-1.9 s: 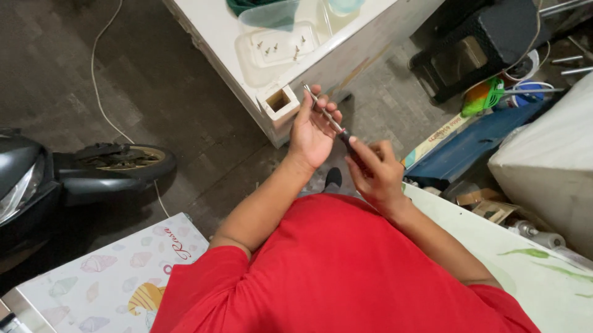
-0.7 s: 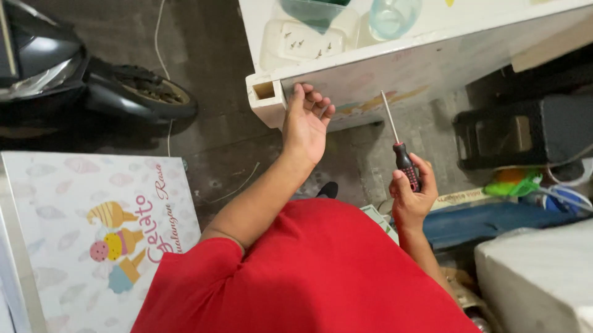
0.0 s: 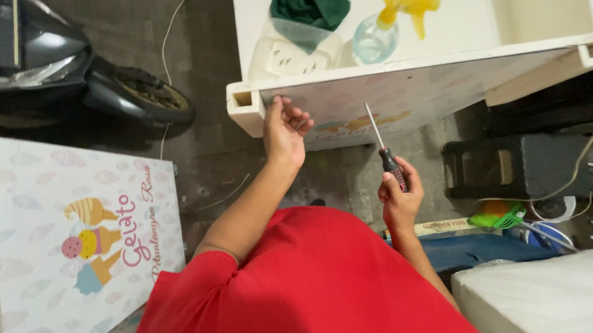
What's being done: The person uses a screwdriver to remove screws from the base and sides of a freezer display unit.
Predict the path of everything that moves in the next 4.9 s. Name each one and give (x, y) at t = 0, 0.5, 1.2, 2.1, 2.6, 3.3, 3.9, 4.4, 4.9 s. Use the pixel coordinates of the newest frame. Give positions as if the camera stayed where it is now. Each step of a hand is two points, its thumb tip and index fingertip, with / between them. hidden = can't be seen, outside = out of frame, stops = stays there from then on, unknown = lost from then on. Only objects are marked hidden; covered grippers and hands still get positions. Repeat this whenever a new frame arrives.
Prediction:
black and red handled screwdriver: (385, 152) (384, 155) (380, 157) (389, 159) (356, 176) (333, 168) (329, 165) stops
left hand: (273, 98)/(284, 101) (263, 97)/(277, 100) (271, 92)/(282, 97) (293, 31)/(291, 31) (175, 28)/(163, 22) (312, 129)/(316, 129) (318, 125)/(322, 128) stops
right hand: (387, 173)/(398, 158) (388, 177)/(398, 162) (382, 177)/(392, 163) (393, 180)/(402, 167) (368, 186)/(362, 180) (341, 181)/(336, 173) (333, 180)/(330, 170) stops

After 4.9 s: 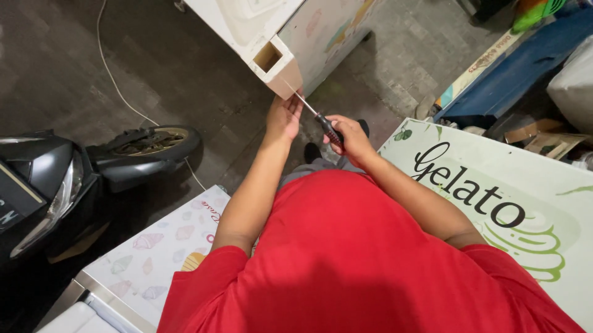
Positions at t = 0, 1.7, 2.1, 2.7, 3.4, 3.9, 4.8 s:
left hand: (282, 90)/(285, 86) (289, 84)/(297, 80) (291, 82)/(298, 77) (298, 79)/(305, 77) (291, 86)/(300, 84) (290, 91)/(298, 88) (285, 96)/(289, 93)
right hand: (335, 122)/(324, 117) (328, 135)/(333, 117) (334, 132)/(329, 122) (342, 126)/(331, 122) (338, 134)/(339, 116) (332, 138)/(335, 119) (327, 136)/(325, 123)

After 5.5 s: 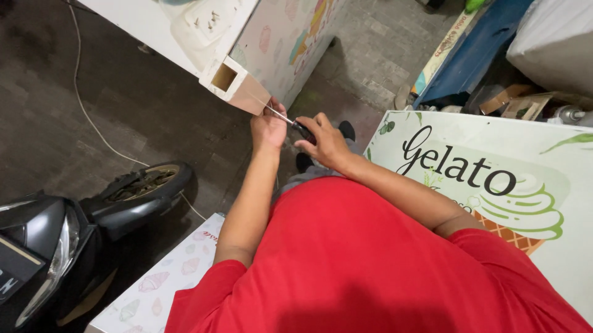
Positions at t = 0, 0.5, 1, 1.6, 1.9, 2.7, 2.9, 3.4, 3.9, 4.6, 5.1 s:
black and red handled screwdriver: (295, 125) (302, 129) (343, 124) (348, 122) (349, 122) (360, 127) (366, 129) (371, 144) (365, 116) (343, 103) (341, 102)
left hand: (257, 102)/(261, 99) (257, 104)/(261, 99) (250, 95)/(256, 88) (253, 98)/(261, 90) (254, 94)/(265, 87) (176, 7)/(180, 15) outside (306, 155)/(313, 159) (333, 119)/(332, 122) unknown
right hand: (301, 142)/(298, 120) (314, 145)/(305, 127) (352, 136)/(347, 122) (356, 133)/(353, 120) (357, 132)/(353, 121) (369, 136)/(364, 129) (372, 140)/(368, 131) (379, 150)/(382, 148) (376, 122)/(374, 120) (353, 107)/(349, 106) (353, 102)/(346, 104)

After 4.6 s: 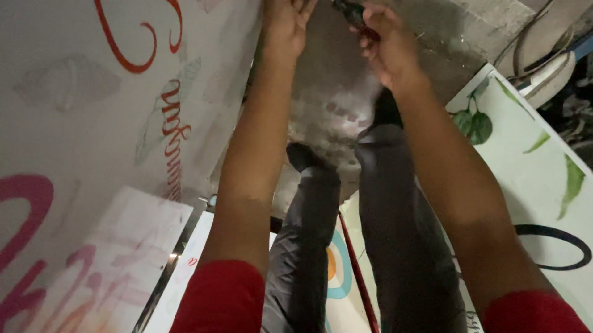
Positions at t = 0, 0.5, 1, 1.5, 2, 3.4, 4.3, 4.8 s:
black and red handled screwdriver: (341, 5) (335, 2) (329, 1) outside (326, 1) outside outside outside
right hand: (372, 14)/(365, 8) outside (384, 7)/(358, 11) (386, 13)/(367, 15) (388, 9)/(354, 26) (367, 18)/(372, 2) outside outside

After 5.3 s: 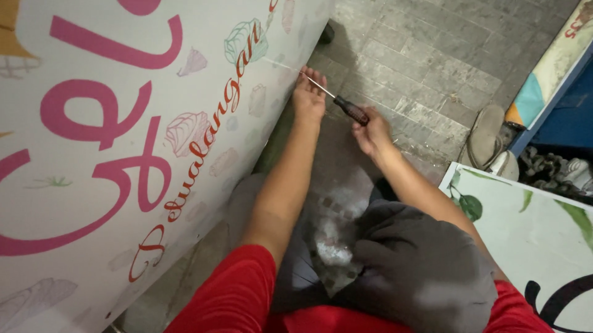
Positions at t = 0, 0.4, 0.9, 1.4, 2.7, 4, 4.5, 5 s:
black and red handled screwdriver: (337, 100) (340, 100) (340, 106) (339, 106) (350, 109) outside hidden hidden
left hand: (302, 75)/(304, 69) (300, 75)/(305, 74) (296, 79)/(301, 78) (299, 79)/(303, 78) (304, 78)/(307, 84) unknown
right hand: (369, 105)/(364, 105) (370, 104)/(365, 104) (374, 106)/(365, 108) (359, 114)/(360, 111) (376, 118)/(376, 111) outside unknown

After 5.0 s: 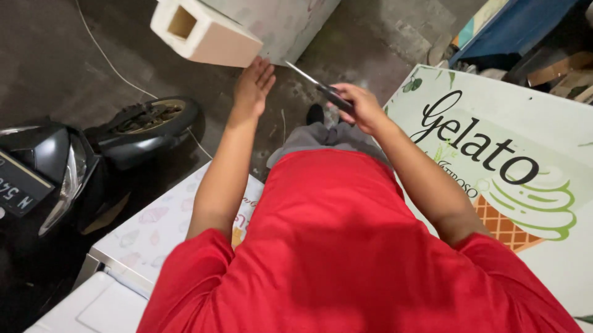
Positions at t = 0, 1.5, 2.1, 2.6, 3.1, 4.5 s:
black and red handled screwdriver: (322, 88) (310, 72) (310, 73) (314, 79) (315, 75) (321, 71)
small metal screw: hidden (274, 46) (278, 43) (282, 49) (282, 54) (294, 54)
left hand: (253, 66)/(261, 61) (293, 60)/(295, 59) (290, 59)/(296, 61) stops
right hand: (345, 94)/(332, 87) (322, 78)/(318, 79) (337, 78)/(326, 94) (336, 83)/(328, 90) (338, 77)/(330, 91) (346, 71)/(337, 82)

